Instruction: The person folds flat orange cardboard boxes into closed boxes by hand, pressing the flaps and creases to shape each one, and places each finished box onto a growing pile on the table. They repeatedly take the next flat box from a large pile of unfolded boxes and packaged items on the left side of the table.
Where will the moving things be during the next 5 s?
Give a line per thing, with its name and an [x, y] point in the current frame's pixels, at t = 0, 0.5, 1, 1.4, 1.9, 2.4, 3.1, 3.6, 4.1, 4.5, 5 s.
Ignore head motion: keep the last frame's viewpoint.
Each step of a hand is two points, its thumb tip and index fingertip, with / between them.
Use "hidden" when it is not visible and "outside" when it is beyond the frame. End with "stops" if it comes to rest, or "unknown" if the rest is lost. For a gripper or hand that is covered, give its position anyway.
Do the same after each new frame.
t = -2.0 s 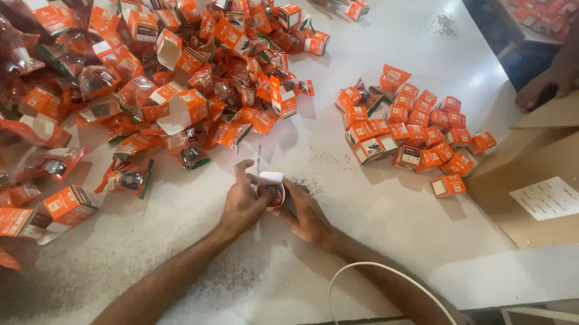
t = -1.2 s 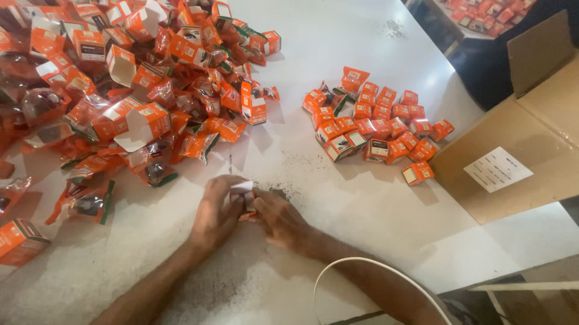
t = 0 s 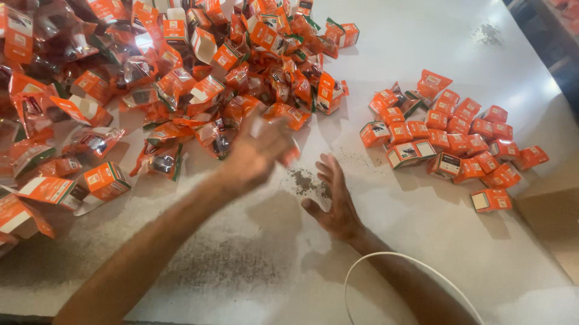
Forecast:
small orange cardboard box: [288, 153] [294, 194] [308, 186] [302, 189] [300, 190] [299, 193] [305, 197] [379, 143] stops
small orange cardboard box: [329, 93] [329, 93] [329, 93] [329, 93] [329, 93] [329, 93] [329, 93] [337, 88] [317, 163] [290, 175] [319, 182]
orange plastic packet with part: [215, 139] [238, 157] [306, 194] [303, 190] [298, 187] hidden hidden hidden hidden hidden hidden
orange plastic packet with part: [259, 125] [259, 125] [259, 125] [259, 125] [259, 125] [259, 125] [259, 125] [259, 125] [259, 125] [275, 140] [302, 189]
left hand: [277, 153]/[293, 142] [234, 169]/[244, 151] [297, 208]/[305, 188] [297, 194]/[297, 180] [298, 191]/[300, 184] [301, 185]/[303, 183] [297, 211]/[302, 200] [350, 116]/[338, 73] [309, 181]/[315, 131] [266, 151]/[276, 129] [288, 199]/[295, 179]
right hand: [306, 202]/[330, 160] [296, 212]/[299, 183] [303, 210]/[306, 189] [295, 213]/[307, 191] [297, 209]/[302, 188] [296, 208]/[308, 196] [298, 211]/[320, 185] [327, 179]/[352, 147] [318, 189]/[319, 162] [302, 194]/[308, 172] [302, 201]/[307, 184]

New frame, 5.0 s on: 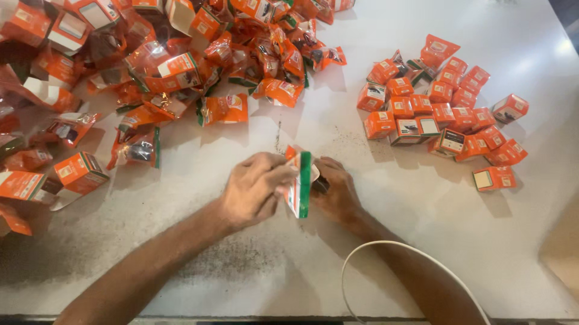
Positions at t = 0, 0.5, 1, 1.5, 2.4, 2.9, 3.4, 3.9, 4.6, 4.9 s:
small orange cardboard box: [317, 179] [309, 170] [310, 173] [301, 169] [298, 173] [297, 178] stops
orange plastic packet with part: [298, 183] [306, 177] [313, 176] [302, 173] hidden hidden hidden hidden hidden hidden
left hand: [283, 188]/[289, 168] [298, 192]/[305, 170] [307, 172]/[307, 163] [300, 165]/[290, 160] [304, 166]/[305, 156] [296, 190]/[303, 175] [295, 196]/[302, 183] [289, 194]/[294, 176] [289, 188]/[289, 178] [287, 186]/[289, 179]
right hand: [297, 187]/[303, 169] [302, 189]/[305, 166] [302, 187]/[307, 163] [296, 191]/[313, 157] [300, 186]/[307, 176] [298, 192]/[314, 155] [298, 194]/[310, 154] [295, 192]/[308, 158] [300, 191]/[308, 176] [299, 193]/[303, 184]

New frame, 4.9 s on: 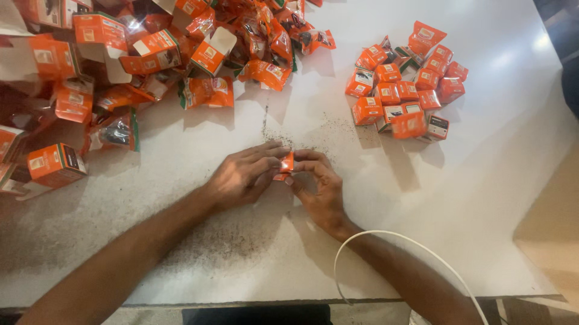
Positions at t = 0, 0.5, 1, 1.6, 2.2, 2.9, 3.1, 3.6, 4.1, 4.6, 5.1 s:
small orange cardboard box: [284, 164] [284, 171] [282, 166] [283, 162] [359, 127] stops
small orange cardboard box: [56, 165] [56, 165] [56, 165] [56, 165] [274, 161] [295, 164] [292, 167] [280, 168] [282, 167] [285, 173] [286, 171]
orange plastic packet with part: [112, 132] [112, 132] [112, 132] [112, 132] [112, 132] [293, 174] [289, 171] [279, 173] [280, 171] hidden hidden
left hand: [274, 172]/[277, 165] [273, 179]/[279, 165] [271, 177]/[276, 166] [274, 182]/[275, 163] [251, 203]/[267, 178] [284, 200]/[287, 195] [277, 182]/[289, 162] [280, 169]/[283, 159] [260, 161]/[281, 161] [281, 196]/[287, 170] [278, 195]/[278, 178]
right hand: [287, 180]/[291, 171] [283, 178]/[289, 173] [283, 177]/[284, 166] [277, 180]/[277, 167] [275, 190]/[280, 157] [282, 187]/[290, 166] [284, 193]/[288, 162] [274, 194]/[290, 156] [280, 188]/[283, 160] [282, 189]/[300, 163] [284, 188]/[294, 156]

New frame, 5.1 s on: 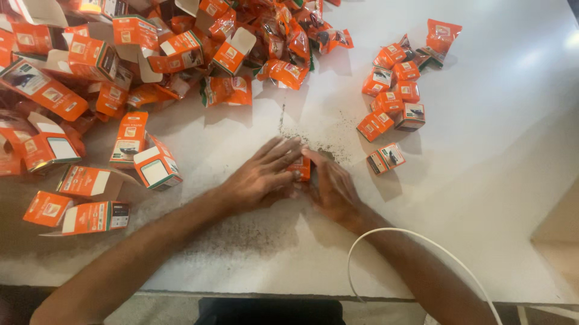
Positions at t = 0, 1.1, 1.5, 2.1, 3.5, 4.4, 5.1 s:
small orange cardboard box: [300, 168] [393, 141] stops
small orange cardboard box: [233, 51] [306, 156] [309, 157] [302, 162] [296, 163] [382, 112] [382, 112]
small orange cardboard box: [157, 164] [157, 164] [157, 164] [157, 164] [157, 164] [204, 141] [318, 153]
orange plastic packet with part: [226, 90] [255, 116] [302, 165] [300, 162] hidden hidden hidden
orange plastic packet with part: [283, 73] [283, 73] [283, 73] [283, 73] [283, 73] [283, 73] [286, 108]
left hand: [292, 192]/[292, 175] [253, 117]/[267, 100] [292, 176]/[308, 162] [294, 167]/[302, 144] [293, 181]/[295, 160] [205, 157]/[200, 122] [278, 115]/[285, 102]
right hand: [298, 185]/[309, 154] [302, 174]/[314, 148] [306, 182]/[311, 153] [297, 179]/[306, 150] [298, 177]/[315, 159] [295, 171]/[311, 137] [306, 175]/[316, 144]

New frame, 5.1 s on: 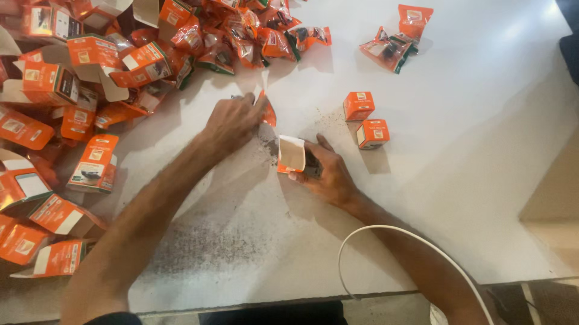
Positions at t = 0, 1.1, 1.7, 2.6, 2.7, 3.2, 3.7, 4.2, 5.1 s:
small orange cardboard box: [292, 155] [277, 163] [276, 165] [304, 142] [337, 108] [378, 62] stops
small orange cardboard box: [144, 64] [144, 64] [144, 64] [144, 64] [151, 54] [305, 148] [291, 157] [294, 160] [284, 161]
orange plastic packet with part: [262, 110] [278, 166] hidden hidden hidden hidden hidden hidden hidden
orange plastic packet with part: [217, 58] [217, 58] [217, 58] [217, 58] [217, 58] [217, 58] [220, 111] [286, 158] [283, 161]
left hand: [256, 117]/[262, 104] [280, 160]/[272, 143] [278, 164]/[278, 155] [253, 146]/[256, 120] [195, 90]/[164, 41] [220, 87]/[222, 76] [233, 132]/[231, 110] [280, 177]/[288, 153] [285, 154]/[278, 150]
right hand: [290, 176]/[297, 144] [280, 186]/[293, 149] [279, 184]/[283, 164] [302, 152]/[311, 135] [321, 145]/[333, 116] [294, 163]/[306, 132] [287, 176]/[291, 147] [289, 182]/[291, 155] [280, 180]/[301, 150]

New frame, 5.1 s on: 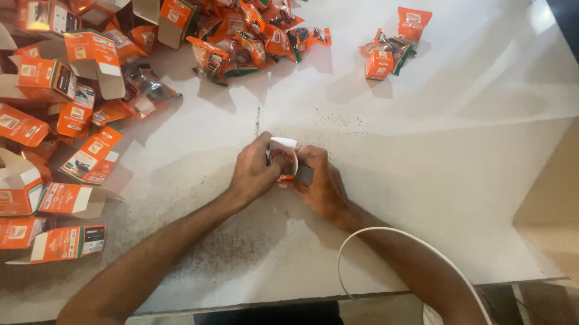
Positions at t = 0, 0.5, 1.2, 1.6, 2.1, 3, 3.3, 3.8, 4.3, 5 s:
small orange cardboard box: [283, 162] [281, 163] [290, 167] [283, 163] [361, 65] [361, 65] [361, 65] [361, 65] hidden hidden
small orange cardboard box: [93, 52] [93, 52] [93, 52] [93, 52] [206, 76] [286, 169] [278, 161] [273, 159] [273, 160] [279, 166]
orange plastic packet with part: hidden hidden hidden hidden hidden [280, 174] [279, 173] [277, 161] hidden hidden
left hand: [284, 154]/[276, 150] [279, 155]/[275, 157] [283, 180]/[286, 167] [279, 190]/[287, 168] [194, 102]/[191, 103] [268, 178]/[272, 177] [276, 183]/[277, 164] [274, 153]/[272, 150] [275, 155]/[275, 153] [281, 177]/[283, 165]
right hand: [279, 181]/[300, 150] [279, 182]/[288, 160] [282, 180]/[299, 155] [284, 180]/[287, 167] [278, 177]/[294, 136] [290, 182]/[295, 140] [287, 184]/[293, 139] [279, 181]/[288, 147] [282, 179]/[282, 162] [285, 178]/[291, 155]

